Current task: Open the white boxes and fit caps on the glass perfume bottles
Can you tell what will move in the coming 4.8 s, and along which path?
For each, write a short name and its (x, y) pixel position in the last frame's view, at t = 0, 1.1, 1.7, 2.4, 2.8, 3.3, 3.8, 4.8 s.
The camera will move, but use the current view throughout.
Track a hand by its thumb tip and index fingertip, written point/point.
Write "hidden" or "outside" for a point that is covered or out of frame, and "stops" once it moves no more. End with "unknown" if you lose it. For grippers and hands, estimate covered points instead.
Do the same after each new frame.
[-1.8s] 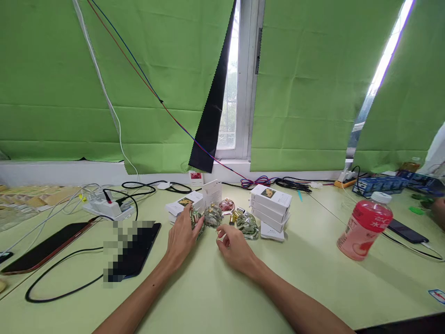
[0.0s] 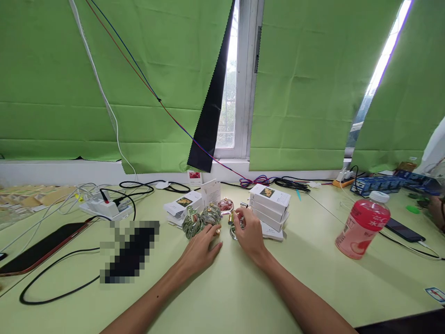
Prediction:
coiled silver cable bundle: (235, 229) (216, 235) stops
left hand: (219, 242)/(223, 229) (221, 237)/(220, 228) (215, 233)/(214, 228) (215, 233)/(214, 228) (216, 233)/(214, 228) (216, 233)/(214, 229) (216, 233)/(215, 229) (222, 234)/(219, 228)
right hand: (237, 214)/(234, 217) (227, 227)/(221, 218) (229, 231)/(223, 214) (226, 232)/(222, 211) (226, 232)/(220, 212) (230, 231)/(221, 217) (229, 232)/(221, 221) (230, 225)/(223, 223)

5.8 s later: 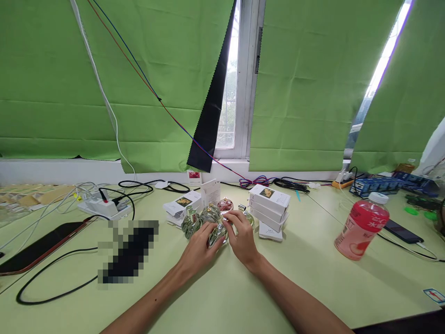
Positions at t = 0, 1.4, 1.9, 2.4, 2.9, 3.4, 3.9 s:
right hand: (227, 220)/(220, 218) (220, 225)/(217, 227) (221, 224)/(218, 228) (222, 225)/(219, 229) (222, 225)/(218, 229) stops

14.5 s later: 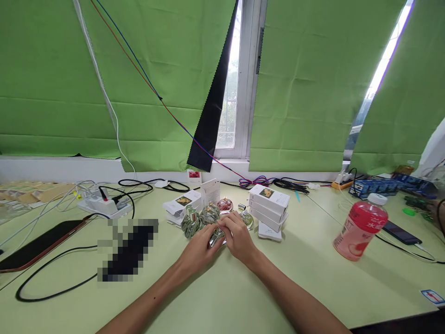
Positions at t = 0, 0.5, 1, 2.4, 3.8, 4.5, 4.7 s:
right hand: (223, 224)/(218, 231) (222, 224)/(220, 232) (222, 224)/(219, 232) (221, 225)/(217, 223) stops

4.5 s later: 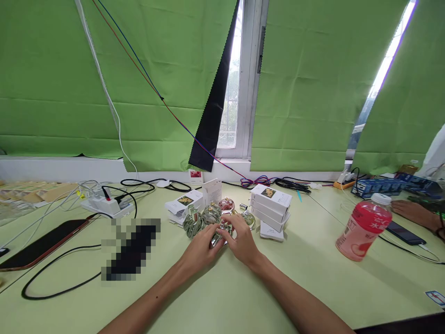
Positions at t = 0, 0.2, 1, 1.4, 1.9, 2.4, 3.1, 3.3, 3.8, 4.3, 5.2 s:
coiled silver cable bundle: (249, 219) (249, 219) (249, 219) (249, 219) (249, 219) (242, 220) (234, 221) (230, 223) stops
left hand: (223, 236)/(223, 237) (223, 236)/(223, 238) (223, 237)/(223, 239) (223, 236)/(222, 239) (222, 237)/(222, 238) (225, 237)/(222, 236) (227, 239)/(225, 236) (227, 239)/(225, 235) (227, 239)/(225, 235) (227, 240)/(225, 234) (226, 234)/(223, 227)
right hand: (222, 229)/(219, 221) (221, 229)/(219, 221) (222, 229)/(219, 221) (222, 229)/(219, 221) (221, 230)/(219, 221) (245, 210)/(241, 206) (237, 214)/(235, 209) (235, 216)/(231, 208) (234, 220)/(226, 208) (247, 215)/(241, 207) (256, 226)/(249, 220)

